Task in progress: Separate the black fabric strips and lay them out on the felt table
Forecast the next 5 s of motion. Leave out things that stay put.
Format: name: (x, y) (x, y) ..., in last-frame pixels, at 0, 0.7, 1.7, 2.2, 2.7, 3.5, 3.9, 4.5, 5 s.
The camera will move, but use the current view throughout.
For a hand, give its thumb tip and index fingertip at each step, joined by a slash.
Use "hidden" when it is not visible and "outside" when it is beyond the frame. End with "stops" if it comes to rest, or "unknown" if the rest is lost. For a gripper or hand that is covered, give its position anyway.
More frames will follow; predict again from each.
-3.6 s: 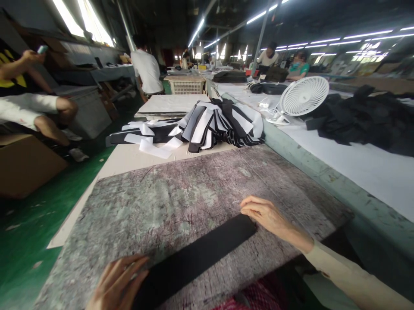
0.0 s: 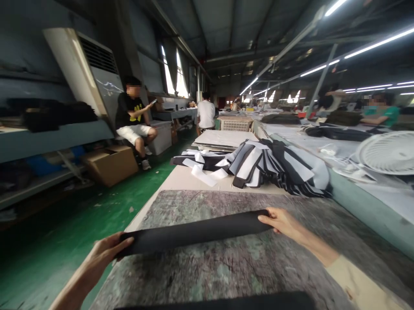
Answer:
stack of black fabric strips: (213, 302) (213, 302) (213, 302) (213, 302) (213, 302) (213, 302) (213, 302) outside outside
black fabric strip: (197, 232) (204, 193) stops
left hand: (137, 236)/(134, 242) (154, 187)/(154, 192) (158, 192)/(158, 195) stops

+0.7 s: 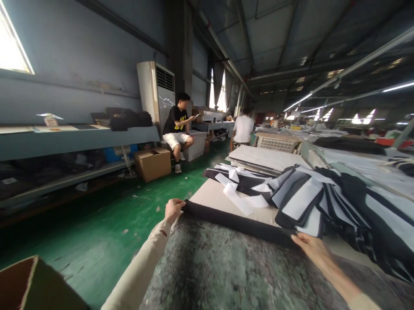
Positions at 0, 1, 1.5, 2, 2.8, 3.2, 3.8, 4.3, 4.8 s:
black fabric strip: hidden hidden hidden hidden hidden hidden hidden outside (233, 247)

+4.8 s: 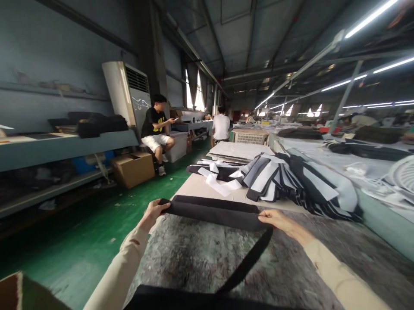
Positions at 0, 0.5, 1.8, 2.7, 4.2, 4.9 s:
black fabric strip: (213, 215) (212, 211) (216, 205) stops
black fabric strip: (243, 269) (243, 269) (243, 269) (243, 269) (201, 262) (200, 262)
right hand: (259, 219)/(262, 222) (259, 216)/(259, 217) (258, 208)/(258, 211) (258, 209)/(259, 212) (253, 240)/(246, 229) (217, 269)/(209, 257)

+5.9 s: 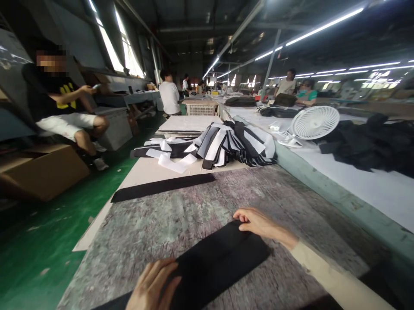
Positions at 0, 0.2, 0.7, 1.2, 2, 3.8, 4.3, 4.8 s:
black fabric strip: (191, 260) (188, 262) (220, 246) (222, 242) (219, 243) (223, 216) (171, 205) (173, 187)
left hand: (188, 273)/(187, 258) (219, 247)/(218, 228) (232, 233)/(233, 230) (225, 226)/(224, 234) (218, 223)/(215, 230) (202, 262)/(202, 262) (112, 224)/(109, 228) (110, 194)/(108, 198)
right hand: (242, 226)/(235, 221) (242, 227)/(239, 224) (230, 228)/(249, 231) (231, 233)/(246, 236) (235, 224)/(240, 234) (256, 162)/(255, 164) (222, 178)/(223, 181) (211, 174)/(211, 177)

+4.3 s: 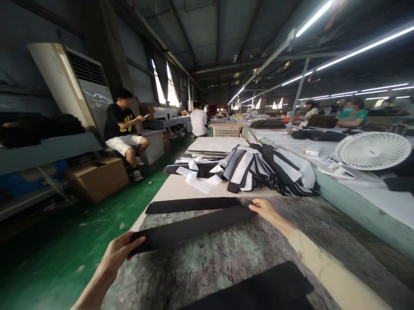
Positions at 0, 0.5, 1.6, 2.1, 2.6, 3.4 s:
black fabric strip: (194, 227) (195, 207) stops
left hand: (145, 237)/(141, 241) (144, 207)/(142, 211) (148, 209)/(143, 211) unknown
right hand: (249, 205)/(250, 209) (236, 199)/(236, 202) (236, 202)/(236, 201) stops

